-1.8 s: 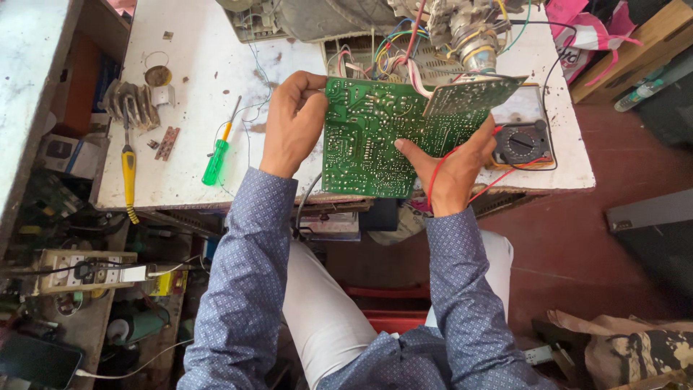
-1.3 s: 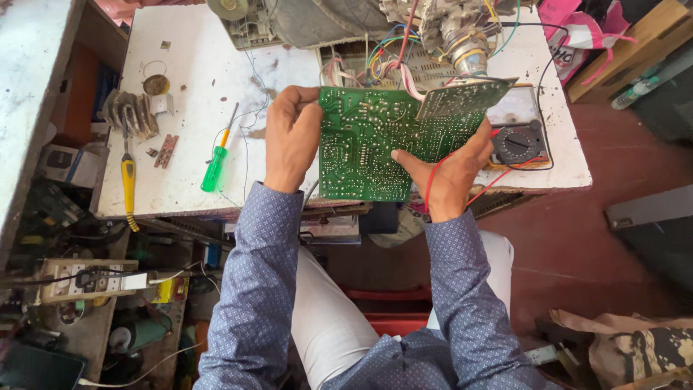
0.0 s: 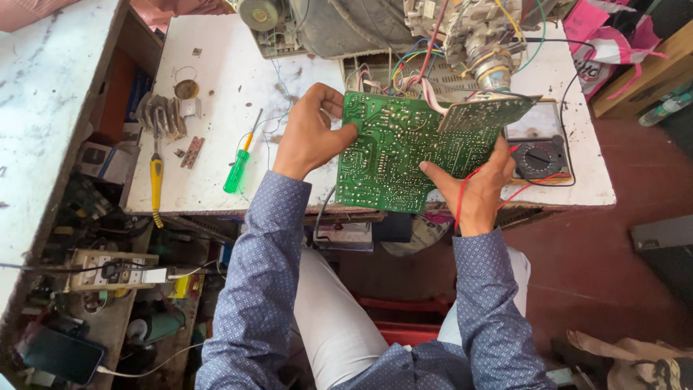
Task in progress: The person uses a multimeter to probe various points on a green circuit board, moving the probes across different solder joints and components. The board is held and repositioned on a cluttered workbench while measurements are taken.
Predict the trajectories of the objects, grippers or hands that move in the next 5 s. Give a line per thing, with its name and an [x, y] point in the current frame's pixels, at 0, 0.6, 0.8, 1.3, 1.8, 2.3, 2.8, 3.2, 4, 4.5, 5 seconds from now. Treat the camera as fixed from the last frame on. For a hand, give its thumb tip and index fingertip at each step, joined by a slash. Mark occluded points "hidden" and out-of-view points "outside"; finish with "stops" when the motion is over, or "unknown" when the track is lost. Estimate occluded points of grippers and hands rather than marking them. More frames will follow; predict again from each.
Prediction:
red multimeter probe: [512, 149] [511, 150] [513, 151] [517, 153] [519, 149] [502, 156] [517, 204] [472, 195] [424, 166] [417, 154] [418, 157]
left hand: [352, 125]/[339, 105] [374, 132]/[341, 100] [375, 134]/[341, 101] [374, 136]/[337, 108] [374, 129]/[336, 101] [376, 127]/[339, 100] [360, 120]/[339, 108] [302, 152]/[296, 172] [291, 157]/[295, 178] stops
right hand: [425, 168]/[497, 129] [424, 168]/[500, 132] [423, 168]/[501, 133] [424, 168]/[499, 128] [424, 162]/[506, 128] [429, 167]/[491, 129] [510, 186]/[500, 193] [482, 213]/[476, 175] [415, 161]/[421, 158] [409, 151]/[413, 146] [411, 153]/[418, 144]

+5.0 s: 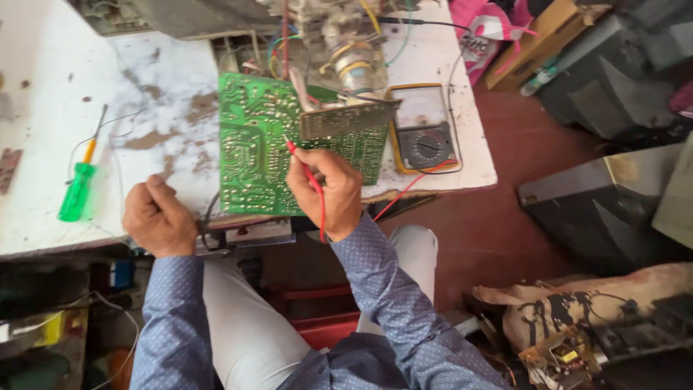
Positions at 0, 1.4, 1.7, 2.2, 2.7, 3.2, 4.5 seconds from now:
red multimeter probe: [302, 165] [445, 134] [446, 136] [320, 174] [301, 163] [302, 162] [297, 167]
right hand: [294, 159]/[299, 149] [419, 146]/[432, 145] [425, 147]/[427, 135] [316, 172]/[320, 166] [291, 162]/[296, 154] [293, 164]/[300, 155] [287, 162]/[292, 155]

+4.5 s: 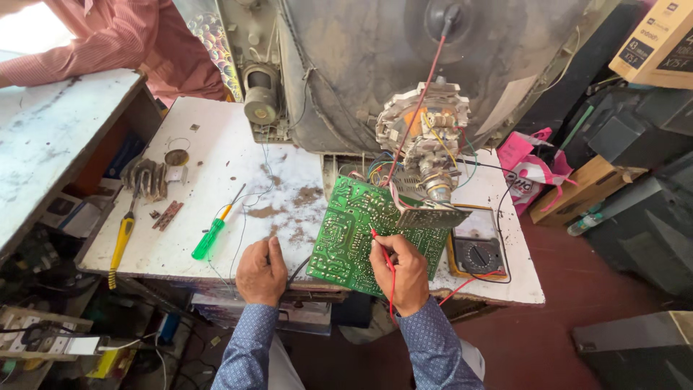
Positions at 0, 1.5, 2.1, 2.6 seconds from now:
red multimeter probe: [381, 248] [566, 327] [512, 360] [475, 367]
right hand: [375, 243]/[378, 239] [557, 306]/[560, 304] [485, 332]/[499, 326] [445, 348]/[453, 341]

